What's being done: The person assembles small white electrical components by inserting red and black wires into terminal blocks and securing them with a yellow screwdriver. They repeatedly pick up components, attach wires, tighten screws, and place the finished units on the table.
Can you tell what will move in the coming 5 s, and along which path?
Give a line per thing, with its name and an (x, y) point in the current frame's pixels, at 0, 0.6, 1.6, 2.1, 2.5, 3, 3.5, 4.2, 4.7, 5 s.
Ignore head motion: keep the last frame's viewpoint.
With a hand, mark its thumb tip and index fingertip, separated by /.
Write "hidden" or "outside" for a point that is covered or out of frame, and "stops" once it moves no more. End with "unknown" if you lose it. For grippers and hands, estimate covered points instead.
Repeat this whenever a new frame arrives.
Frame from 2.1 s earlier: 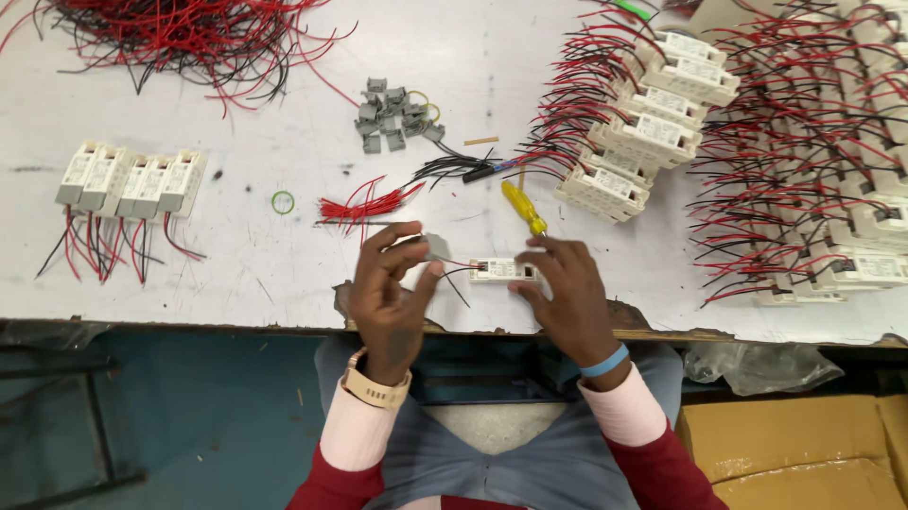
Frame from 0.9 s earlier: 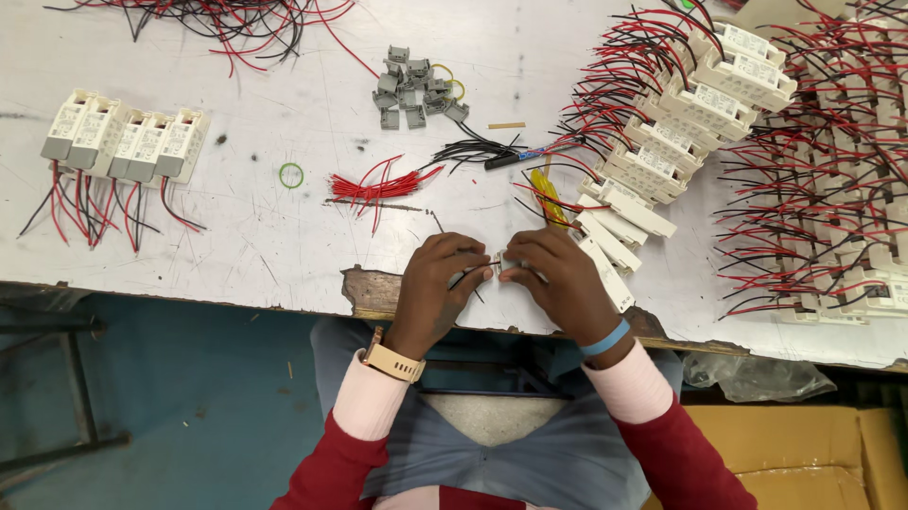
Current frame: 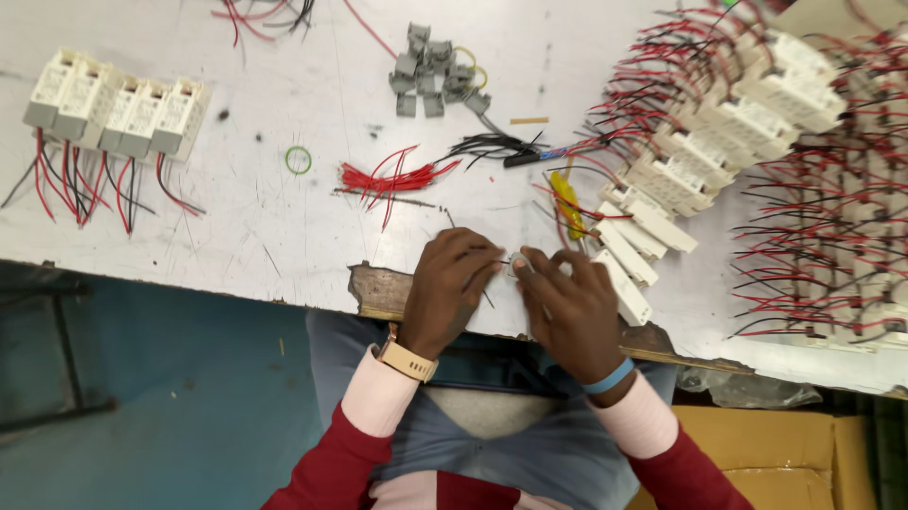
white electrical module with wires: (536, 272) (525, 302) (549, 284) (552, 291) (528, 287) (514, 279) (512, 282) (484, 291) (10, 117) (63, 136)
yellow screwdriver: (572, 217) (572, 217) (572, 217) (591, 231) (614, 271) (553, 280) (557, 266) (537, 276) stops
white electrical module with wires: (627, 252) (627, 252) (627, 252) (647, 243) (661, 271) stops
white electrical module with wires: (624, 288) (624, 288) (675, 261) (711, 239) (702, 234) stops
small grey terminal cover: (518, 265) (537, 275) (568, 277) (570, 279) (551, 276) (537, 270) (536, 274) (504, 285) (53, 108) (60, 118)
left hand: (499, 264)/(499, 252) (514, 263)/(506, 244) (507, 285)/(503, 248) (515, 284)/(501, 257) (509, 290)/(494, 249) (504, 289)/(482, 251) (505, 290)/(481, 250) (503, 288)/(489, 250) (141, 113)/(119, 71) (119, 131)/(151, 121)
right hand: (521, 285)/(519, 261) (564, 291)/(579, 265) (613, 273)/(627, 259) (603, 276)/(616, 261) (611, 331)/(598, 323) (562, 328)/(559, 305) (559, 316)/(563, 295) (550, 316)/(553, 298) stops

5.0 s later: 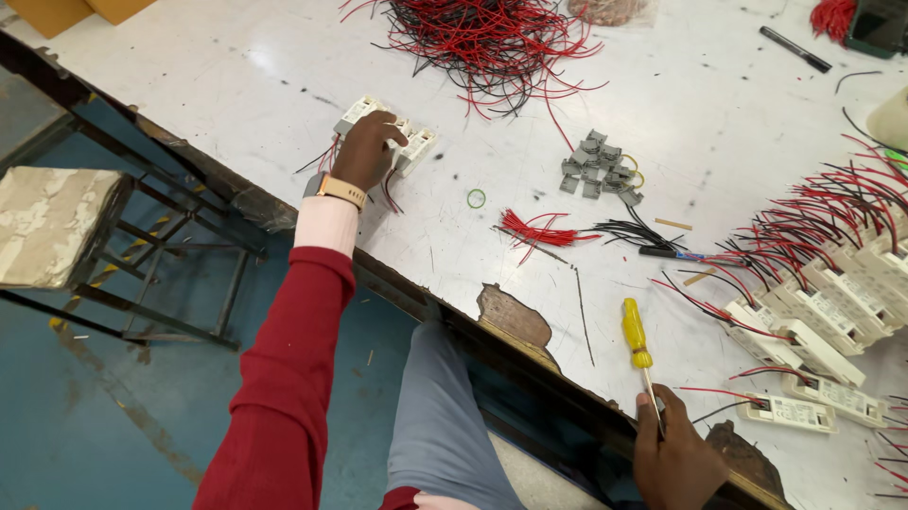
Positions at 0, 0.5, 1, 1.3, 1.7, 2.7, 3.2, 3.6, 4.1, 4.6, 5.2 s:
white electrical module with wires: (386, 135) (382, 136) (425, 118) stops
yellow screwdriver: (641, 360) (640, 361) (881, 460) (866, 478) (733, 373) (753, 340) stops
white electrical module with wires: (789, 414) (789, 414) (789, 414) (766, 400) (652, 328) (653, 318) (640, 316) (651, 332) (614, 350) (608, 351) (617, 332)
small grey terminal cover: hidden hidden hidden hidden hidden (653, 295) (621, 301) (628, 312) (638, 327) stops
left hand: (385, 144)/(405, 143) (393, 145)/(391, 128) (741, 412)/(754, 382) (725, 392)/(738, 381) (616, 242)/(605, 232) (616, 292)/(623, 281) (601, 302)/(600, 295) (601, 296)/(614, 284) (634, 316)/(633, 310) (640, 327)/(632, 319) (633, 351)/(649, 317)
right hand: (643, 399)/(659, 388) (642, 401)/(655, 390) (854, 492)/(850, 496) outside (746, 409)/(757, 411) (634, 309)/(652, 276) (612, 314)/(621, 290) (631, 330)/(645, 301) (606, 364)/(641, 329) (643, 329)/(663, 343) (700, 354)/(706, 355)

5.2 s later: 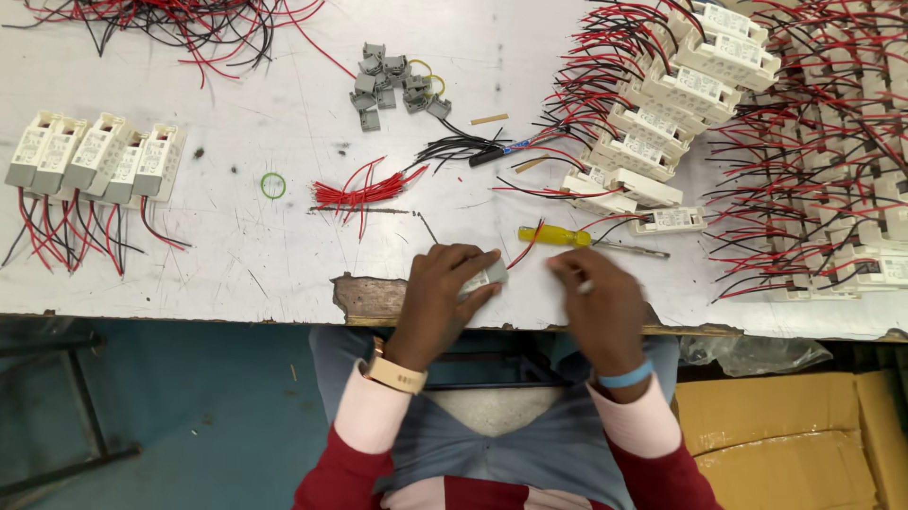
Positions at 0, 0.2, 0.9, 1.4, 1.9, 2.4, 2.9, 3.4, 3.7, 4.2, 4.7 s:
yellow screwdriver: (586, 241) (591, 249) (586, 260) (558, 226) (565, 219) (558, 221) (509, 217) (554, 287) (529, 287) (563, 287) (521, 290)
left hand: (497, 292)/(497, 253) (498, 298)/(497, 256) (504, 293)/(490, 263) (499, 296)/(492, 261) (504, 301)/(499, 256) (504, 299)/(496, 257) (501, 295)/(496, 263) (505, 306)/(491, 256) (509, 310)/(483, 275) stops
right hand: (552, 265)/(558, 262) (602, 269)/(613, 253) (587, 282)/(574, 300) (504, 279)/(524, 267) (513, 270)/(554, 265) (511, 268)/(549, 267) (504, 271)/(525, 266) (569, 313)/(558, 312) (543, 313)/(545, 290) (547, 322)/(547, 300) (543, 323)/(546, 293)

